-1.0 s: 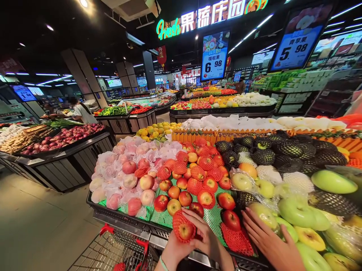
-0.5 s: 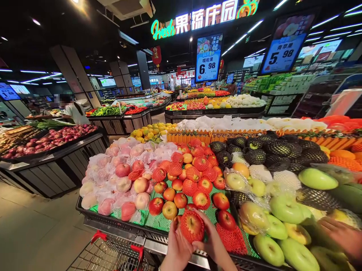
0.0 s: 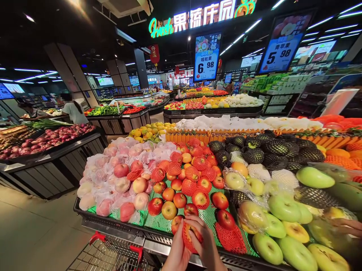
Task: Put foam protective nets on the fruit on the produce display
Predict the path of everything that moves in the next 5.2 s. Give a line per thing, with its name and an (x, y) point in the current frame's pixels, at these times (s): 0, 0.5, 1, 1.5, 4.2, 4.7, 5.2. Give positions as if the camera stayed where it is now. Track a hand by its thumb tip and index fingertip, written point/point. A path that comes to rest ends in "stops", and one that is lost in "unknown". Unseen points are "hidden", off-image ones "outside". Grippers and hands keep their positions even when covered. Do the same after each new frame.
red-yellow apple: (191, 236) (181, 223) (190, 229) (210, 229) (205, 225) stops
red foam net: (189, 236) (181, 224) (188, 229) (210, 229) (205, 226) stops
red foam net: (135, 175) (135, 175) (135, 175) (135, 175) (182, 238) (173, 248) (160, 244)
left hand: (184, 222)/(188, 219) (171, 214)/(174, 206) (180, 219)/(182, 215) (192, 218)/(197, 213) (169, 247)/(173, 238) (180, 250)/(177, 236) (159, 239)/(164, 232)
right hand: (190, 231)/(184, 221) (182, 236)/(187, 212) (186, 240)/(194, 215) (210, 235)/(212, 217) (194, 231)/(193, 233) (182, 244)/(189, 250) (171, 252)/(166, 250)

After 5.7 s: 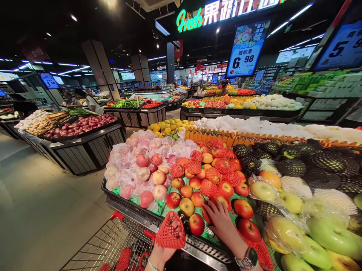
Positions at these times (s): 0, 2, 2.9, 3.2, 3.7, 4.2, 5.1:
red apple: (208, 213) (210, 240) (200, 238) stops
red foam net: (171, 232) (205, 239) (195, 237) (196, 236) (197, 237) (196, 239) (200, 238)
left hand: (163, 226)/(170, 215) (209, 251)/(211, 235) (190, 216)/(196, 215) (192, 218)/(199, 219) (203, 263)/(197, 214) (204, 249)/(201, 220) (187, 224)/(199, 224)
right hand: (217, 223)/(204, 204) (209, 242)/(208, 222) (206, 254)/(193, 223) (207, 251)/(202, 215) (205, 254)/(197, 218) (206, 255)/(196, 215) (209, 224)/(203, 219)

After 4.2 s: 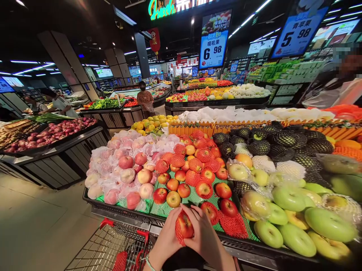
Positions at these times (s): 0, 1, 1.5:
red foam net: (181, 229) (183, 227) (186, 221)
left hand: (188, 235)/(184, 210) (170, 217)/(182, 214) unknown
right hand: (190, 240)/(180, 206) (190, 212)/(184, 209) (187, 228)/(184, 204)

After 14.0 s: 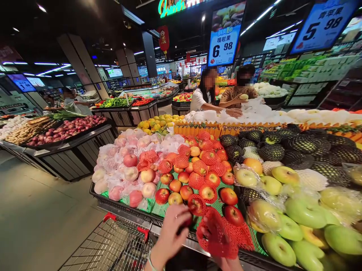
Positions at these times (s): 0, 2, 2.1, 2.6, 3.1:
red-yellow apple: (162, 196) (198, 231) (198, 229) (188, 218) (189, 216)
red foam net: hidden (203, 232) (202, 231) (185, 220) (189, 218)
left hand: (185, 227)/(189, 213) (200, 251)/(195, 215) (190, 232)/(194, 213) (176, 210)/(187, 211) (179, 213)/(190, 218)

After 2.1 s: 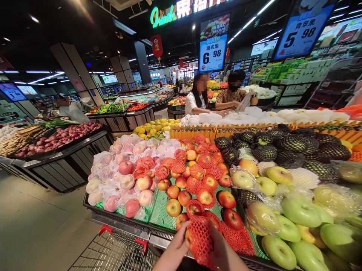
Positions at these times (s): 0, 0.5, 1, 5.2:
red-yellow apple: (197, 239) (186, 227) (187, 226) (204, 223)
red foam net: (201, 240) (184, 229) (188, 227) (204, 223)
left hand: (189, 242)/(193, 221) (173, 220)/(185, 219) (176, 222)/(188, 227) (179, 224)/(199, 238)
right hand: (198, 253)/(192, 229) (199, 239)/(193, 223) (196, 239)/(195, 212) (300, 196)/(292, 206)

